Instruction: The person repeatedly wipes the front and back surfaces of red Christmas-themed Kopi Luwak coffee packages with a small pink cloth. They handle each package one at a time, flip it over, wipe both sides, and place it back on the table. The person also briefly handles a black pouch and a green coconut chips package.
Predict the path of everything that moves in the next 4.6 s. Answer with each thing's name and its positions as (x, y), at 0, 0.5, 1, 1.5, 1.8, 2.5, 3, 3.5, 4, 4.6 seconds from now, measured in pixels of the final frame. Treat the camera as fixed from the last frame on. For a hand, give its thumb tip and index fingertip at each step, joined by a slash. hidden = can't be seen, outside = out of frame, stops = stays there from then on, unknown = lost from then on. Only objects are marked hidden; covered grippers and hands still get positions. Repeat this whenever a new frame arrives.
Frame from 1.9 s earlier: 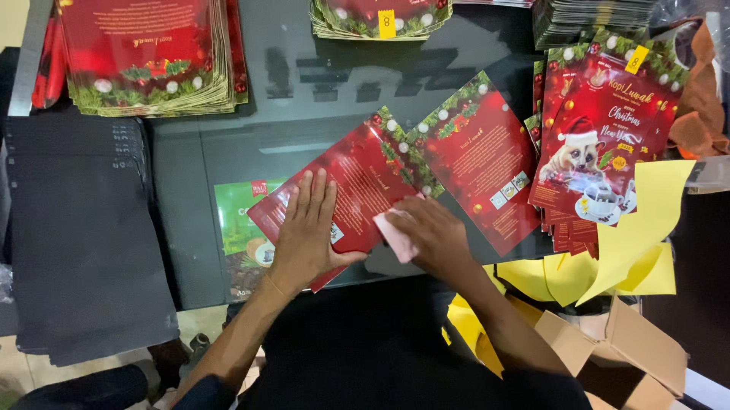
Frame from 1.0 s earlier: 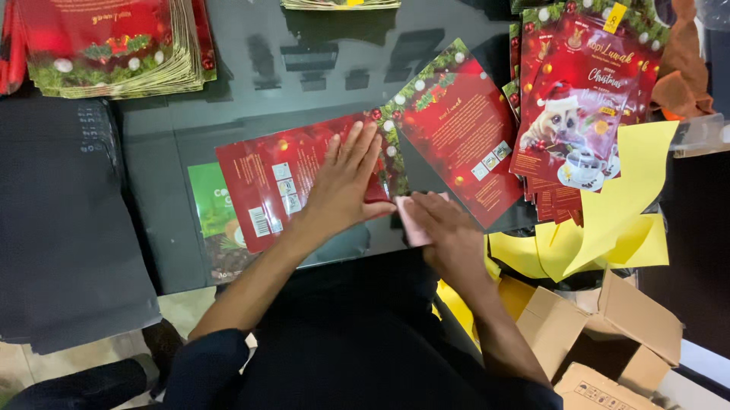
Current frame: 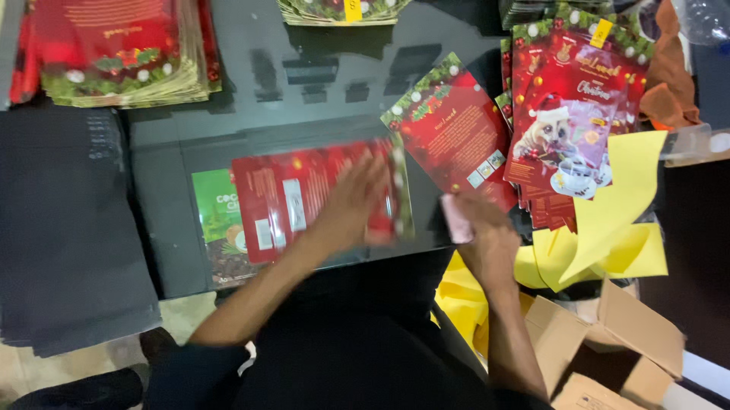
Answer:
red Christmas coffee pouch: (323, 196) (398, 197) (546, 92) stops
small pink cloth: (459, 218) (471, 206) stops
black pouch: (66, 228) (66, 228) (66, 228) (66, 228) (68, 229) (334, 185) (332, 188) (327, 200) (310, 176) (310, 176)
red Christmas label sticker: (342, 9) (342, 9) (342, 9) (342, 9) (342, 9) (342, 9) (342, 9) outside (352, 249) (357, 288)
yellow backing sheet: (616, 199) (616, 199) (616, 199) (614, 203) (623, 196) (669, 261) hidden hidden hidden hidden
left hand: (389, 247)/(387, 171) (342, 229)/(328, 248) (280, 183)/(280, 169) (160, 227)/(99, 215) (110, 222)/(113, 221) (360, 244)/(364, 198) (360, 251)/(364, 206) (355, 257)/(357, 216) (323, 200)/(318, 168) (343, 223)/(344, 208)
right hand: (446, 222)/(450, 201) (449, 240)/(459, 188) (633, 131)/(644, 121) (646, 187)/(651, 183) (663, 192)/(659, 201) (708, 264)/(698, 270) (333, 51)/outside outside/(337, 9) (353, 322)/(330, 289) (342, 218)/(349, 203)

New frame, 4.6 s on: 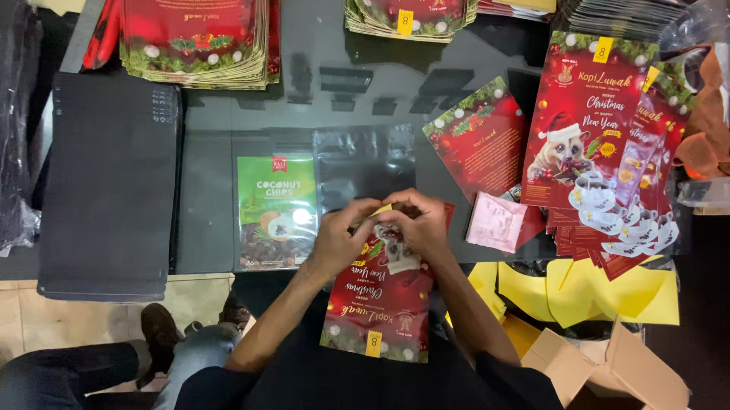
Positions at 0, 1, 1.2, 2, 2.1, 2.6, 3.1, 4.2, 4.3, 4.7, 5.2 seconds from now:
red Christmas label sticker: (382, 282) (389, 261) (379, 247) (365, 193) (365, 191) (366, 186) (367, 185) (416, 184) stops
yellow backing sheet: (382, 210) hidden hidden hidden hidden hidden hidden (400, 132) stops
left hand: (376, 218)/(380, 204) (313, 214)/(315, 213) (314, 207)/(314, 210) (316, 132)/(314, 152) (316, 130)/(314, 151) (315, 129)/(314, 150) (315, 131)/(315, 150) (336, 241)/(347, 220) (339, 245)/(349, 228) (325, 197)/(334, 184) (346, 242)/(346, 160)
right hand: (376, 213)/(384, 200) (399, 248)/(381, 211) (445, 228)/(417, 171) (409, 139)/(408, 127) (410, 140)/(409, 130) (411, 139)/(408, 128) (409, 138)/(406, 127) (347, 212)/(347, 142) (341, 216)/(347, 146) (330, 131)/(354, 106) (380, 247)/(403, 194)

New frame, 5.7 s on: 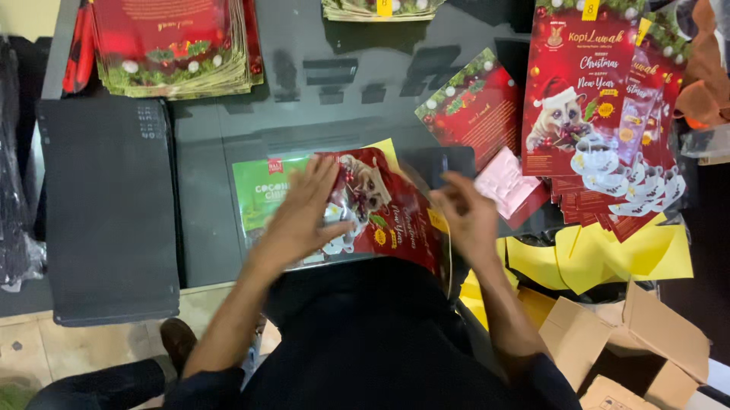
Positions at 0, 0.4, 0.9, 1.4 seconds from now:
red Christmas label sticker: (382, 211) (367, 199) (301, 206) (373, 193)
yellow backing sheet: (386, 151) (356, 174) (319, 202) (635, 214)
left hand: (349, 234)/(338, 168) (353, 201)/(328, 158) (316, 201)/(308, 158) (370, 203)/(354, 163)
right hand: (433, 196)/(443, 184) (376, 204)/(388, 176) (330, 223)/(335, 178) (696, 272)/(703, 275)

